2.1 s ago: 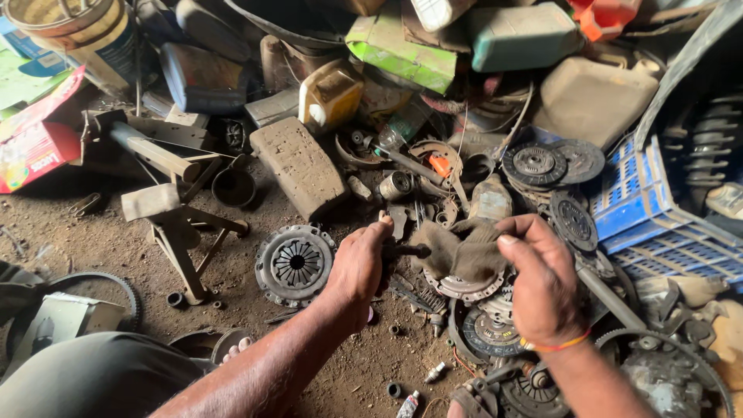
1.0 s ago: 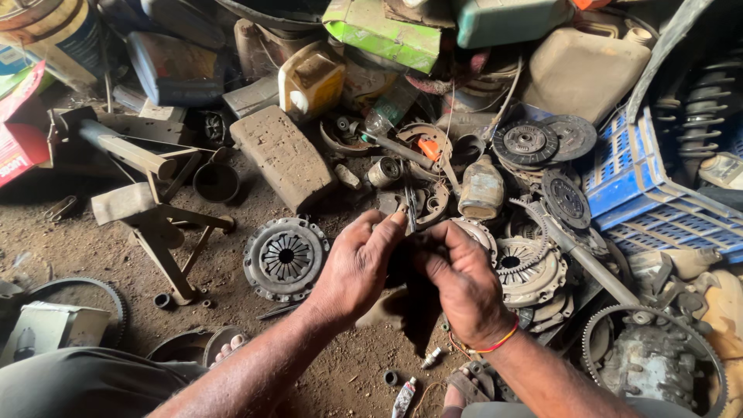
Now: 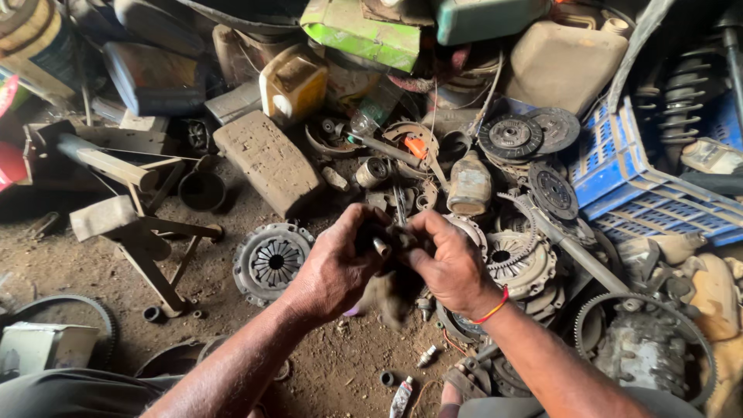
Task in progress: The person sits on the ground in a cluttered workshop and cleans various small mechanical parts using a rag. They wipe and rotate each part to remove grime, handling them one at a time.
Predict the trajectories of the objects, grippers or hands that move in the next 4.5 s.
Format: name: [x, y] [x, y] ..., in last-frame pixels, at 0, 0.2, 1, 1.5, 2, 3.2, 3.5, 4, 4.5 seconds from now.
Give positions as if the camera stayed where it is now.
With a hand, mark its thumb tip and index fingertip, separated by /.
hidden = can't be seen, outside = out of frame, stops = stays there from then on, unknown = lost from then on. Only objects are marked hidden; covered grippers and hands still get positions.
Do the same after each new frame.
dirty olive-brown rag: [395, 279] [394, 284] [414, 283] [434, 222] [423, 262] [389, 310] stops
metal tie rod end with ball joint: [381, 240] [375, 235] [402, 246] [378, 235] [396, 247] [373, 233] stops
left hand: [387, 252]/[387, 226] [387, 257]/[384, 213] [410, 271]/[404, 241] [389, 257]/[388, 232] [400, 271]/[400, 243] [375, 245]/[373, 228] stops
right hand: [409, 252]/[401, 236] [411, 246]/[411, 235] [432, 227]/[426, 224] [445, 219]/[435, 211] [441, 216]/[431, 212] [413, 227]/[410, 227] [416, 235]/[416, 234] [408, 240]/[411, 259] [410, 231]/[411, 254]

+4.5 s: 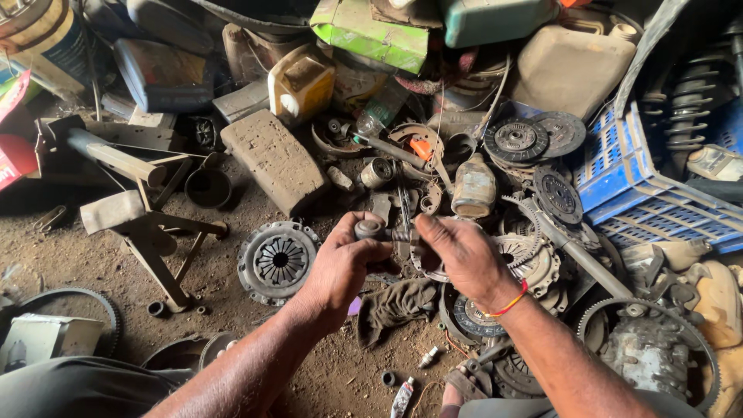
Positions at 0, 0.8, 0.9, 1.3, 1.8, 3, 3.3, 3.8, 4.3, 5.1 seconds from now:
metal tie rod end with ball joint: [380, 232] [379, 226] [378, 229] [377, 230] [377, 231] [377, 235] [379, 234] [379, 234] [381, 232] [388, 250]
left hand: [383, 245]/[380, 227] [381, 239]/[378, 220] [381, 244]/[379, 226] [382, 246]/[381, 226] [383, 246]/[381, 228] [383, 251]/[381, 231] [385, 250]/[381, 230] [385, 252]/[382, 231] [383, 248]/[383, 229] [385, 222]/[377, 222]
right hand: [419, 228]/[418, 251] [410, 243]/[412, 220] [409, 234]/[408, 234] [404, 242]/[407, 241] [404, 240]/[403, 242] [405, 244]/[404, 244] [405, 247]/[406, 243] [403, 244]/[405, 234] [402, 250]/[404, 236] [402, 251]/[412, 245]

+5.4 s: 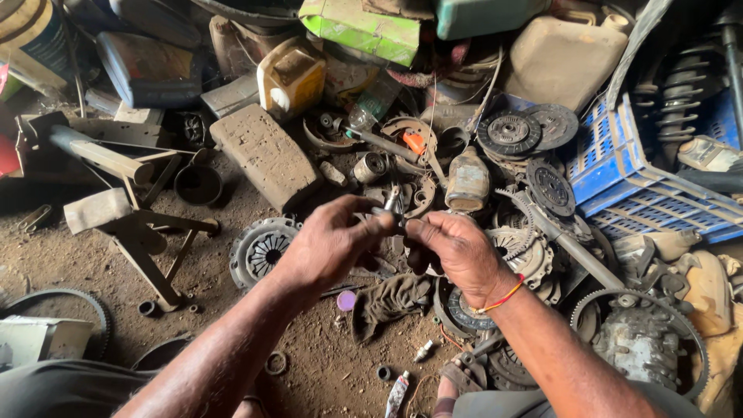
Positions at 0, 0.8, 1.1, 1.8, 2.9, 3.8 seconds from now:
metal tie rod end with ball joint: [392, 221] [387, 218] [382, 223] [383, 251] [373, 262] [372, 265]
left hand: [391, 217]/[381, 210] [385, 218]/[380, 209] [372, 211]/[377, 218] [380, 223]/[372, 230] [373, 235]/[348, 261] [370, 231]/[349, 263]
right hand: [408, 228]/[405, 240] [424, 211]/[403, 228] [395, 238]/[403, 235] [393, 259]/[372, 266] [374, 275]/[393, 294] [367, 272]/[383, 282]

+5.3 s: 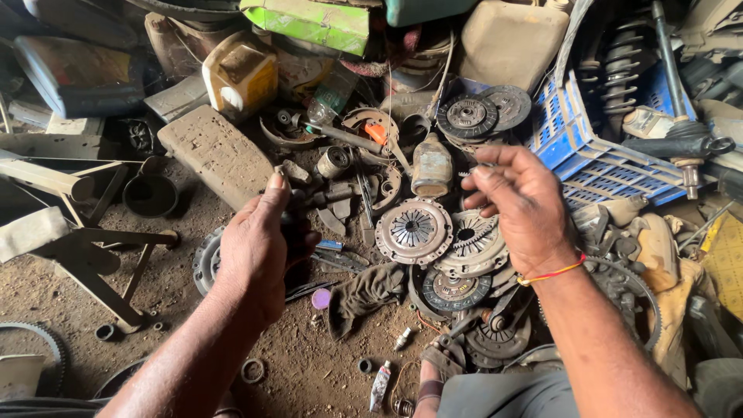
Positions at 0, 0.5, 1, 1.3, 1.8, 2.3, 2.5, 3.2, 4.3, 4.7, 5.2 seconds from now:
dirty olive-brown rag: [366, 296] [366, 296] [366, 296] [366, 296] [366, 296] [366, 296] [366, 296] [366, 296] [336, 245] [346, 273] [305, 167]
metal tie rod end with ball joint: [296, 200] [349, 245] [347, 237] [295, 190] [270, 178] [296, 196] [303, 205] [341, 261] [281, 260] [287, 263] [346, 247]
left hand: [273, 176]/[299, 200] [331, 214]/[349, 244] [334, 211]/[344, 235] [260, 167]/[290, 202] [240, 155]/[272, 169] [271, 176]/[297, 189] [277, 184]/[298, 192] [357, 259]/[329, 261] [273, 276]/[282, 260] [286, 251]/[292, 257] [346, 237]/[351, 235]
right hand: [479, 173]/[477, 158] [366, 259]/[372, 225] [347, 251]/[341, 249] [395, 218]/[395, 213] [367, 308]/[375, 286] [329, 348]/[327, 340] [326, 324]/[329, 331] [377, 323]/[394, 313] [358, 290]/[355, 285] [368, 323]/[369, 326] [370, 245]/[371, 229]

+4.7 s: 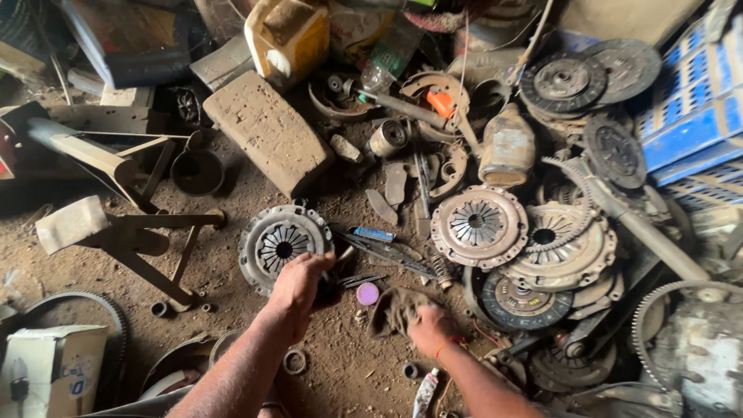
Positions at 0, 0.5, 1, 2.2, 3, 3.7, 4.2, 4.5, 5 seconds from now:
dirty olive-brown rag: [397, 310] [415, 267] [425, 393] [435, 281] [392, 274] [475, 242] [389, 337] [420, 284] [429, 288]
metal tie rod end with ball joint: [330, 272] [399, 287] [423, 321] [409, 279] [400, 302] [424, 272] [386, 285] [399, 288] [413, 293]
left hand: [328, 259]/[335, 264] [400, 278]/[406, 270] [430, 343]/[421, 345] [408, 286]/[408, 282] [409, 294]/[412, 293] [417, 285]/[426, 286] [405, 291]/[386, 270] [394, 278]/[373, 284] [438, 344]/[406, 278]
right hand: [416, 325]/[417, 328] [428, 272]/[430, 248] [453, 343]/[414, 269] [449, 251]/[436, 246] [401, 290]/[406, 265] [496, 205]/[494, 208] [415, 302]/[407, 280] [431, 253]/[421, 258] [441, 256]/[426, 257]

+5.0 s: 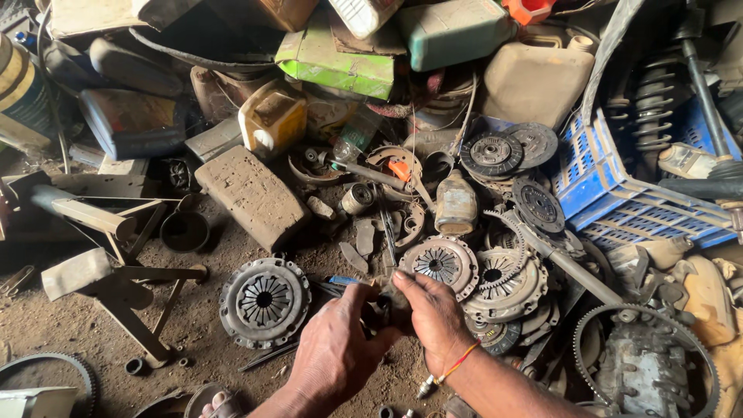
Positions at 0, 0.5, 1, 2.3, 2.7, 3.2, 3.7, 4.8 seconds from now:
dirty olive-brown rag: [392, 304] [388, 310] [390, 309] [399, 294] [431, 276] [410, 290] [423, 285] [423, 271]
metal tie rod end with ball joint: [378, 304] [374, 301] [375, 305] [383, 313] [401, 313] [384, 294] [385, 288] [366, 307]
left hand: [398, 335]/[372, 290] [374, 303]/[376, 289] [383, 321]/[381, 305] [390, 322]/[391, 306] [401, 327]/[404, 304] [385, 313]/[377, 274] [384, 297]/[397, 276] [351, 278]/[369, 289]
right hand: [400, 276]/[388, 279] [386, 284]/[383, 286] [382, 288]/[394, 300] [379, 285]/[386, 279] [436, 236]/[423, 251] [393, 296]/[392, 279] [401, 320]/[405, 289] [451, 245]/[446, 229]

